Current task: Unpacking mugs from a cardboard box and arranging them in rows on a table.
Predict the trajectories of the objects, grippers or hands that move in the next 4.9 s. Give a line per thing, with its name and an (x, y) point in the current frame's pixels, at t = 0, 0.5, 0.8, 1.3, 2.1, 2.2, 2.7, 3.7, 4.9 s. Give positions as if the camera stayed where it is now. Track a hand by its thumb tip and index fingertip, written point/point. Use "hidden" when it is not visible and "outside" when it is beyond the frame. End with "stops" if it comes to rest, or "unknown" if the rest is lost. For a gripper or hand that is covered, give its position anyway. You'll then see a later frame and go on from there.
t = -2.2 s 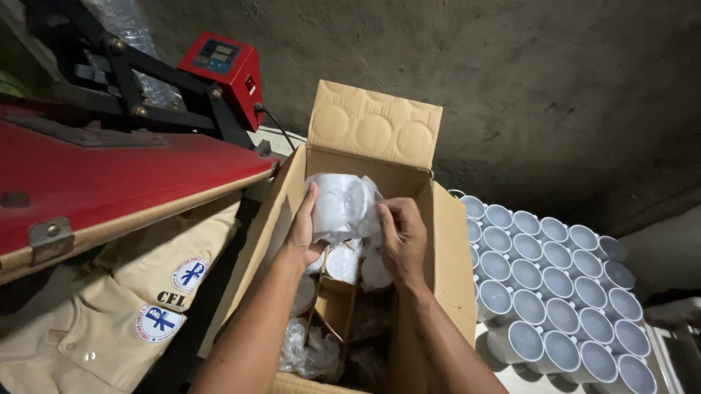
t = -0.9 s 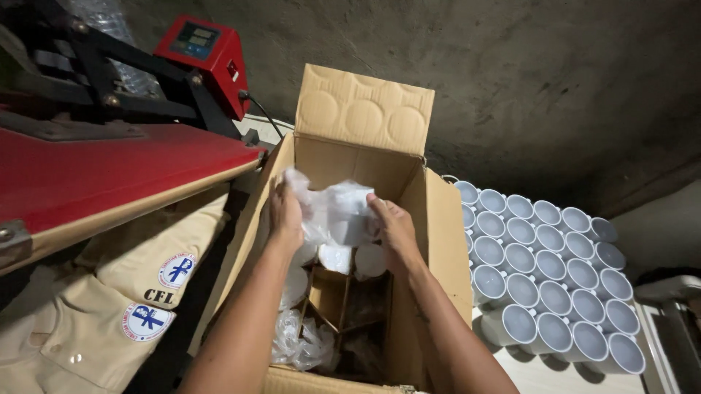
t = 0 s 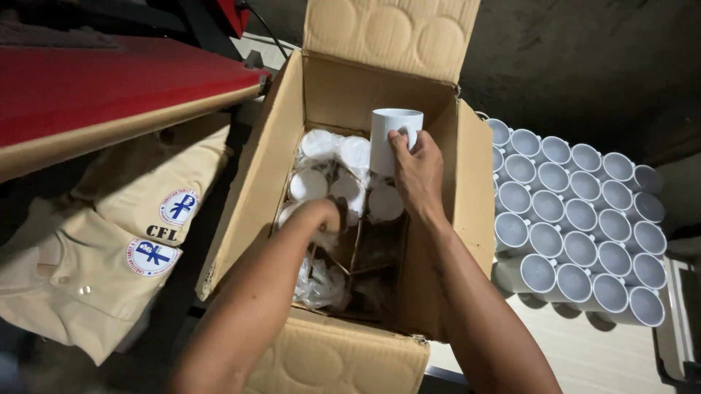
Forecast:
white ceramic mug: (395, 140) (390, 142) (395, 141) (398, 148) (587, 288) (558, 281) (523, 275) (538, 282) (538, 282)
clear plastic mug wrapper: (326, 233) (350, 253) (354, 258) (340, 246) stops
left hand: (339, 217)/(343, 211) (344, 224)/(349, 215) (340, 216)/(345, 204) (345, 134)/(354, 130) (569, 312)/(573, 255) (544, 307)/(548, 254) (515, 297)/(517, 248) (630, 235)/(631, 209) (341, 130)/(337, 122)
right hand: (395, 132)/(398, 145) (389, 139)/(395, 147) (390, 140)/(397, 144) (424, 140)/(418, 169) (590, 261)/(587, 263) (584, 271)/(588, 266) (554, 300)/(577, 270) (593, 265)/(599, 250) (288, 240)/(293, 223)

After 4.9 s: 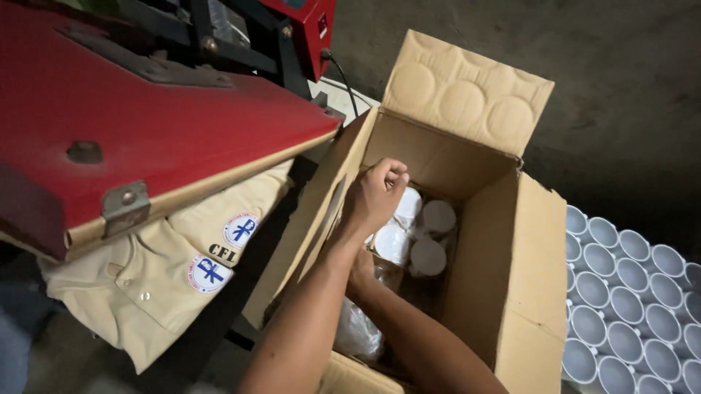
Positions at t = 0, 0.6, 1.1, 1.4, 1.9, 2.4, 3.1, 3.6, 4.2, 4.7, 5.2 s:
white ceramic mug: hidden (378, 216) (425, 178) (410, 182) (389, 176) (416, 203) (475, 185) (467, 190) (595, 298) outside (503, 347)
clear plastic mug wrapper: hidden (374, 222) (425, 184) (418, 193) (395, 218) (400, 250) (337, 262) (327, 278) (332, 269) stops
left hand: (406, 177)/(403, 169) (365, 137)/(373, 131) (388, 158)/(415, 156) (367, 151)/(400, 151) (358, 146)/(399, 147) (420, 197)/(423, 192) (358, 245)/(345, 234) (333, 265)/(330, 265) (458, 220)/(459, 200) outside/(578, 354) (509, 370)/(504, 309)
right hand: (326, 271)/(332, 255) (377, 233)/(400, 195) (458, 192)/(442, 181) (457, 196)/(450, 195) (413, 266)/(410, 256) (455, 191)/(444, 209) (493, 184)/(483, 199) (481, 189)/(480, 204) (677, 330)/(650, 299) outside (577, 368)/(581, 356)

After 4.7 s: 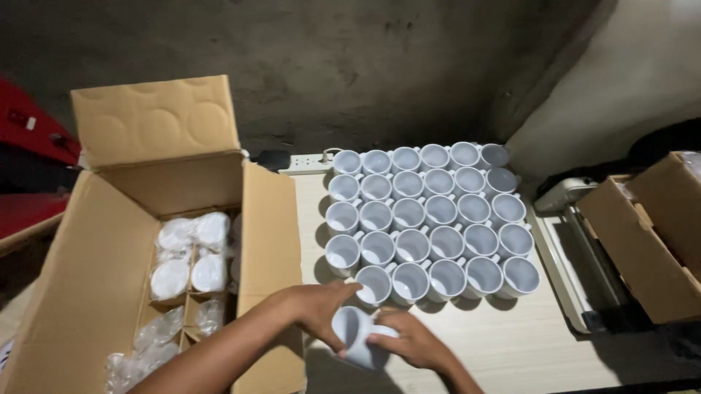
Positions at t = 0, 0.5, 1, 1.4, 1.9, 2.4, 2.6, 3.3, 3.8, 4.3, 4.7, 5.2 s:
white ceramic mug: (357, 336) (334, 311) (345, 292) (348, 287) (348, 293) (337, 289) (338, 289) (341, 288) (343, 288) (346, 288) (346, 287) (333, 293)
left hand: (337, 359)/(361, 288) (332, 330)/(324, 277) (353, 308)/(328, 266) (362, 305)/(335, 268) (360, 297)/(353, 269) (336, 306)/(333, 290) (339, 311)/(331, 290) (348, 309)/(340, 295) (345, 309)/(336, 290) (349, 310)/(339, 287) (350, 309)/(339, 285) (324, 259)/(301, 259)
right hand: (372, 340)/(379, 339) (366, 300)/(369, 287) (389, 315)/(391, 295) (385, 307)/(378, 302) (378, 312)/(373, 300) (374, 307)/(373, 304) (376, 305)/(373, 302) (381, 305)/(378, 302) (459, 302)/(483, 286) (475, 284)/(503, 286) (512, 294)/(543, 288) (546, 257)/(563, 248)

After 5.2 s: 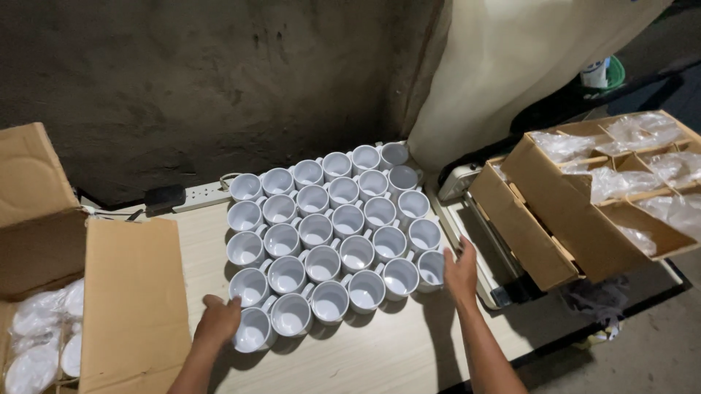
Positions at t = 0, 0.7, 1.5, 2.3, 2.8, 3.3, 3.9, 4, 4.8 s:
white ceramic mug: (252, 331) (250, 332) (250, 329) (231, 345) stops
white ceramic mug: hidden hidden hidden outside (129, 314) (178, 308) outside outside outside
clear plastic mug wrapper: hidden hidden hidden outside (123, 326) (174, 317) outside outside outside
left hand: (238, 296)/(214, 300) (231, 288)/(232, 282) (238, 287)/(222, 285) outside outside outside outside outside outside
right hand: (449, 248)/(464, 236) (429, 225)/(434, 213) (435, 240)/(445, 233) (77, 326)/(73, 308) (124, 329)/(127, 315) (176, 312)/(171, 289) outside outside outside

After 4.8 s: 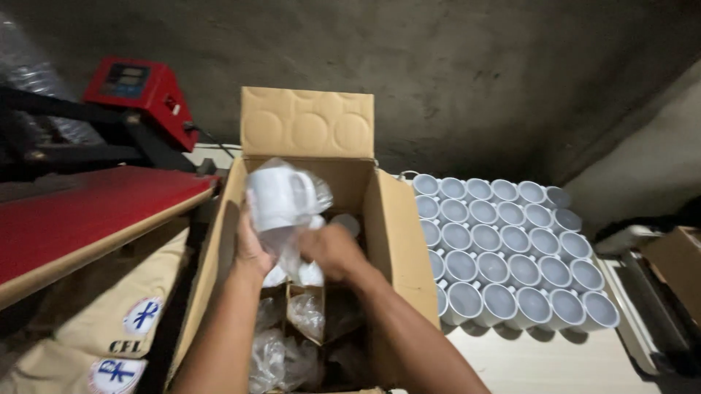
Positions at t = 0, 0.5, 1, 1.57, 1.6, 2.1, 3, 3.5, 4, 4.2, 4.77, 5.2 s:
white ceramic mug: (278, 205) (299, 210) (320, 207) (358, 186) (357, 187) (352, 192) (392, 253) (617, 335) (627, 361) (629, 349) (634, 343) (627, 343)
clear plastic mug wrapper: (296, 224) (292, 243) (313, 241) (300, 249) (300, 247) hidden hidden hidden hidden hidden hidden hidden
left hand: (242, 193)/(272, 180) (272, 198)/(299, 197) (301, 229)/(308, 217) (281, 240)/(285, 234) (292, 243)/(291, 237) (373, 229)/(373, 221) (388, 248)/(377, 197) (616, 366)/(607, 309) (628, 385)/(613, 332) (630, 374)/(605, 326) (631, 365)/(609, 321) (616, 351)/(633, 323)
right hand: (303, 235)/(304, 247) (323, 202)/(331, 210) (337, 194)/(345, 209) (358, 185)/(365, 191) (358, 186)/(365, 191) (350, 195)/(359, 198) (435, 233)/(421, 235) (623, 353)/(631, 336) (610, 375)/(637, 356) (615, 368)/(641, 345) (616, 362)/(643, 337) (601, 361)/(628, 336)

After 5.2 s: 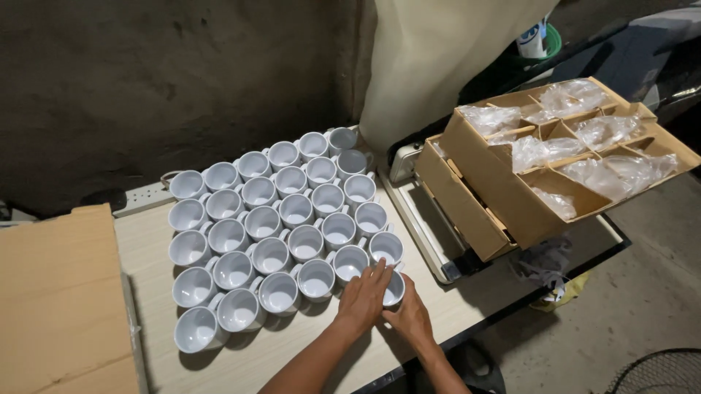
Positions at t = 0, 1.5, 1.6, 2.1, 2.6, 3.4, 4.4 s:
white ceramic mug: (390, 288) (201, 377) (197, 379) (196, 381) outside hidden hidden
white mug in plastic wrap: outside outside outside outside outside (3, 364) outside
left hand: (380, 302)/(390, 266) (215, 340)/(216, 330) (213, 347)/(216, 331) (199, 360)/(207, 340) outside outside outside
right hand: (382, 311)/(402, 273) outside/(221, 354) outside/(217, 355) outside/(215, 356) (198, 322)/(201, 308) (11, 364)/(17, 340) outside

